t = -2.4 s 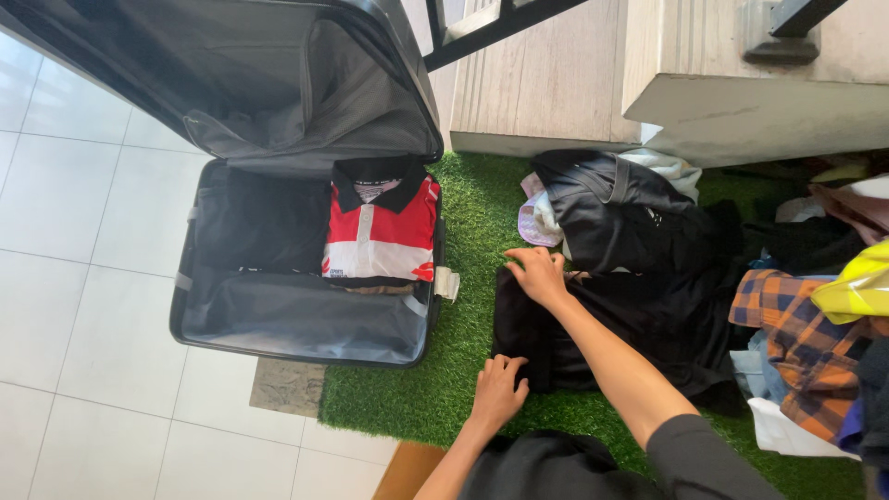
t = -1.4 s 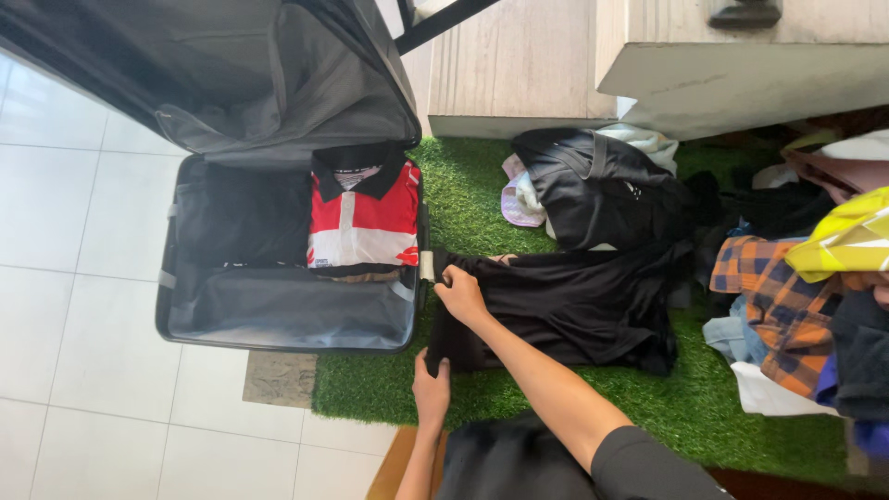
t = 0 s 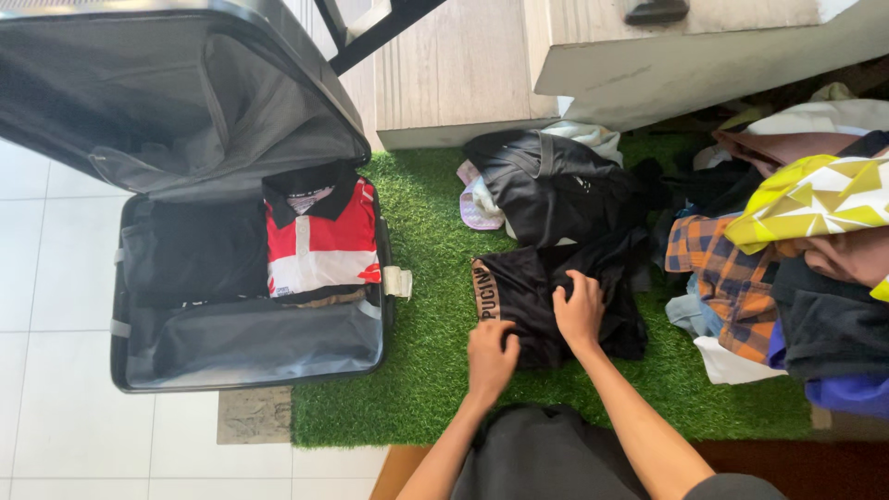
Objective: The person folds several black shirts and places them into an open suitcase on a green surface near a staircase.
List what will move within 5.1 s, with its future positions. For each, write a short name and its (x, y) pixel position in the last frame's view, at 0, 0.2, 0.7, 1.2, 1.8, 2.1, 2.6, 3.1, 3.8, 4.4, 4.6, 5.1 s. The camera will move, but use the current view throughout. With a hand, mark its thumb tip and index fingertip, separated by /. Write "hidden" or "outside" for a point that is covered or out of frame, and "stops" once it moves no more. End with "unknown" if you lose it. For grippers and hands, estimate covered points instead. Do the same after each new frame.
black T-shirt with brown print: (556, 306) (556, 302) (561, 309) (492, 326) (533, 308) (529, 301) (524, 310) (525, 312) (564, 342) (499, 369) (416, 394) (217, 344)
left hand: (513, 337)/(509, 322) (485, 328)/(466, 313) (502, 369)/(491, 365) (432, 387)/(425, 387) (567, 368)/(565, 345) (553, 351)/(557, 342) (525, 319)/(507, 282) (505, 313)/(476, 286) (612, 414)/(643, 347) (452, 391)/(440, 361) (374, 394)/(360, 361) (169, 337)/(170, 320)
right hand: (560, 289)/(570, 273) (520, 300)/(527, 296) (485, 276)/(498, 265) (421, 295)/(426, 284) (554, 269)/(561, 260) (550, 274)/(565, 252) (517, 304)/(528, 275) (558, 315)/(570, 295) (589, 328)/(570, 317) (556, 330)/(513, 325) (529, 330)/(462, 336) (290, 327)/(290, 299)

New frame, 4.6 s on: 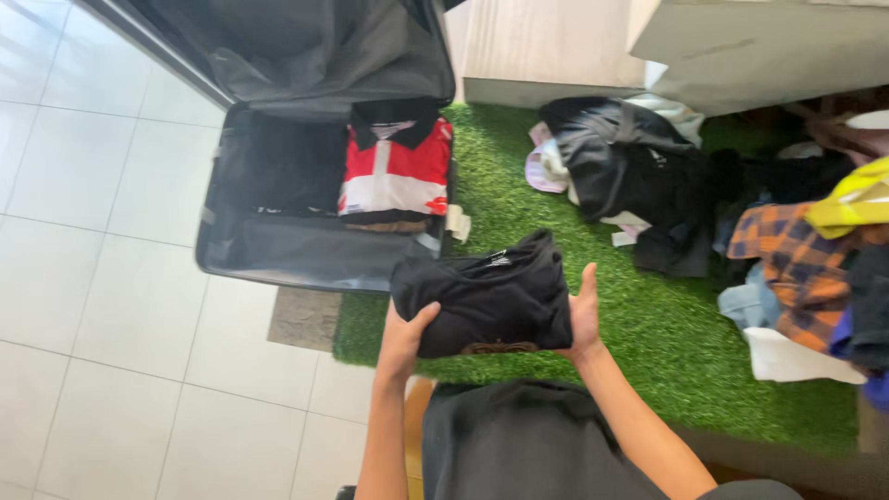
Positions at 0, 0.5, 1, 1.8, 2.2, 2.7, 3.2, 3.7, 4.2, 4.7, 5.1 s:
black T-shirt with brown print: (483, 299) (293, 246) (312, 246) (278, 237) (290, 248) (304, 241) (286, 231) stops
black T-shirt with white Freelance print: (628, 167) (628, 167) (628, 167) (628, 167) (628, 167) (628, 167) (628, 167) (624, 166) (604, 181) (597, 232) (630, 226)
left hand: (437, 305)/(424, 279) (256, 236)/(255, 225) (281, 247)/(266, 229) (276, 236)/(255, 203) (309, 257)/(285, 225) (320, 257)/(292, 225) (426, 265)/(420, 233) (594, 196)/(562, 190) (484, 254)/(486, 249) (547, 313)/(527, 277) (503, 263)/(503, 257)
right hand: (589, 269)/(522, 270) (357, 250)/(360, 227) (367, 256)/(377, 244) (335, 252)/(340, 234) (314, 272)/(316, 242) (330, 273)/(326, 240) (475, 311)/(477, 282) (613, 351)/(608, 331) (652, 317)/(650, 306) (639, 265)/(661, 251) (725, 291)/(721, 285)

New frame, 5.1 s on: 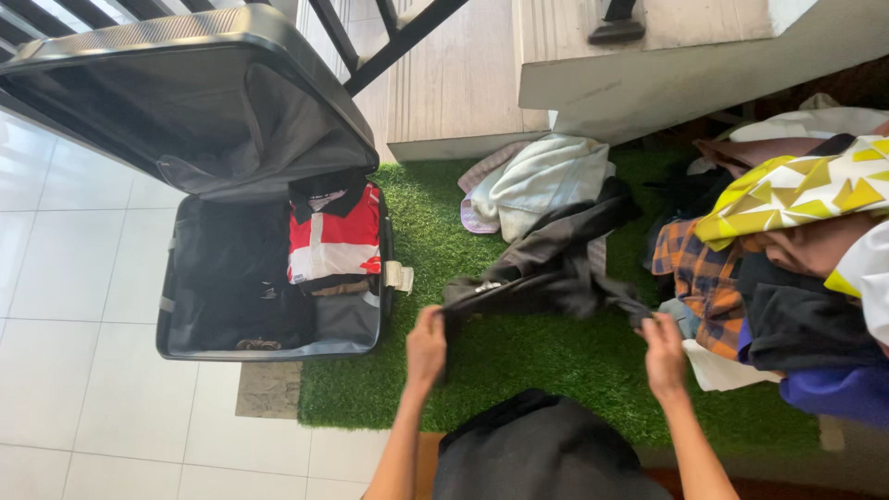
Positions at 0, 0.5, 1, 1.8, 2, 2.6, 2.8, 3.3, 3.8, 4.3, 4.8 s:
black T-shirt with white Freelance print: (542, 271) (548, 339) (519, 326) (512, 334) (519, 335) (483, 198) (487, 183) (514, 291) (456, 383) (521, 279) (517, 279)
left hand: (438, 318)/(439, 311) (346, 279)/(357, 277) (472, 397)/(476, 383) (411, 371)/(416, 359) (398, 368)/(391, 322) (231, 189)/(234, 146) (203, 223)/(203, 179) (408, 422)/(415, 400) (257, 426)/(271, 400) (412, 214)/(407, 200) (432, 311)/(409, 308)
right hand: (651, 317)/(649, 311) (760, 270)/(756, 268) (526, 370)/(526, 355) (550, 370)/(545, 357) (618, 368)/(604, 353) (785, 179)/(760, 145) (805, 187)/(793, 167) (622, 410)/(622, 389) (754, 419)/(755, 401) (645, 224)/(668, 197) (629, 377)/(653, 376)

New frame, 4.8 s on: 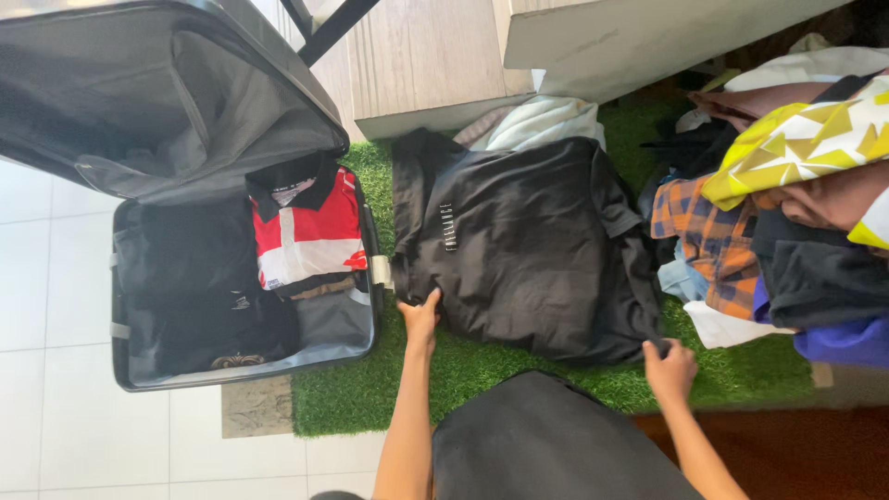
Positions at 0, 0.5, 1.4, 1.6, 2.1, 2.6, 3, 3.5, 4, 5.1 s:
black T-shirt with white Freelance print: (525, 250) (533, 272) (531, 288) (540, 292) (544, 325) (582, 221) (527, 208) (525, 218) (529, 226) (533, 254)
left hand: (436, 293)/(409, 291) (409, 361)/(399, 340) (427, 435)/(410, 404) (386, 405)/(374, 378) (417, 427)/(418, 422) (252, 174)/(286, 161) (432, 296)/(427, 289) (412, 291)/(418, 300) (395, 337)/(401, 336) (371, 370)/(384, 367)
right hand: (646, 340)/(669, 335) (671, 340)/(672, 346) (675, 336)/(670, 337) (704, 364)/(696, 346) (772, 403)/(774, 374) (870, 61)/(888, 42) (641, 272)/(646, 265) (633, 301)/(660, 296) (646, 302)/(660, 302) (711, 316)/(725, 308)

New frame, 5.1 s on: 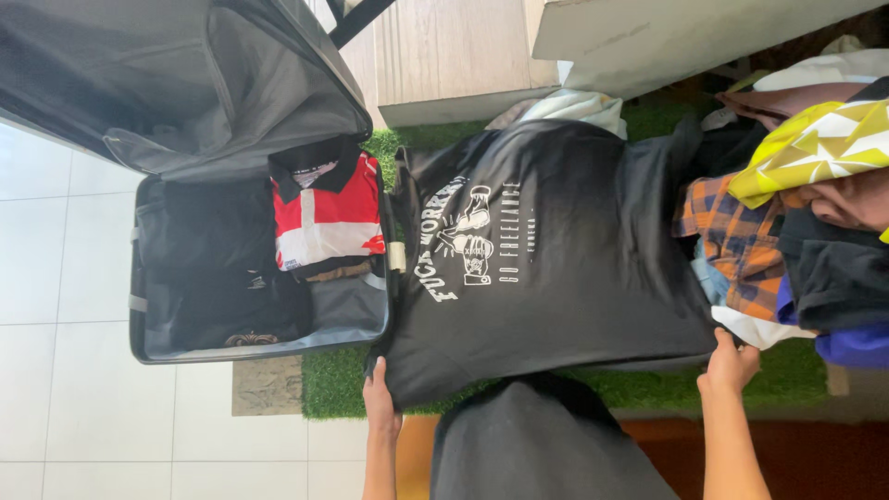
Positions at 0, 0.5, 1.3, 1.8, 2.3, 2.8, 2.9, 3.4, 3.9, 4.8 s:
black T-shirt with white Freelance print: (545, 253) (539, 305) (542, 291) (530, 284) (533, 280) (534, 282) (537, 283) (540, 291) (536, 292) (541, 256)
left hand: (378, 361)/(390, 359) (399, 407)/(379, 416) (442, 185)/(436, 180) (436, 193)/(432, 160) (461, 182)/(460, 166) (435, 357)/(424, 336) (425, 378)/(409, 360) (398, 393)/(392, 388) (407, 437)/(411, 434) (420, 337)/(409, 325)
right hand: (721, 322)/(736, 315) (692, 374)/(728, 371) (674, 187)/(690, 178) (630, 194)/(663, 170) (620, 220)/(623, 208) (660, 361)/(683, 349) (672, 375)/(710, 366) (716, 385)/(733, 391) (701, 392)/(707, 386) (721, 334)/(727, 324)

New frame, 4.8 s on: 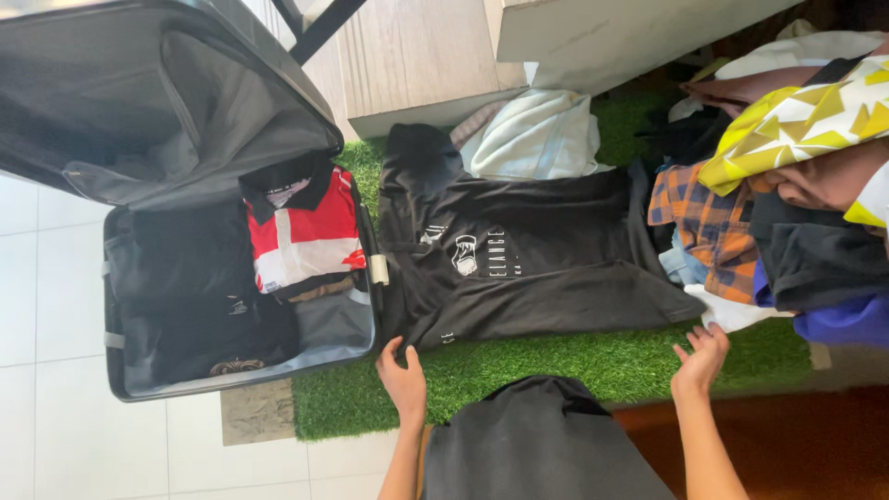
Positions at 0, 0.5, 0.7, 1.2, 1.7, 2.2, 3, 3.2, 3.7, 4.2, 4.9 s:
black T-shirt with white Freelance print: (528, 257) (526, 265) (530, 302) (534, 326) (538, 326) (534, 322) (537, 355) (542, 362) (541, 365) (531, 341) (532, 296)
left hand: (414, 348)/(402, 337) (391, 352)/(383, 348) (387, 397)/(375, 391) (380, 417)/(357, 415) (456, 290)/(446, 268) (425, 226)/(438, 196) (428, 365)/(419, 349) (433, 411)/(422, 400) (441, 376)/(435, 373) (421, 285)/(419, 285) (411, 262)/(394, 256)
right hand: (710, 321)/(716, 310) (668, 317)/(680, 312) (696, 349)/(707, 337) (711, 350)/(740, 351) (639, 252)/(656, 228) (633, 249)/(629, 226) (663, 321)/(661, 315) (673, 347)/(667, 330) (655, 333)/(661, 317) (654, 281)/(650, 277) (642, 255)/(666, 249)

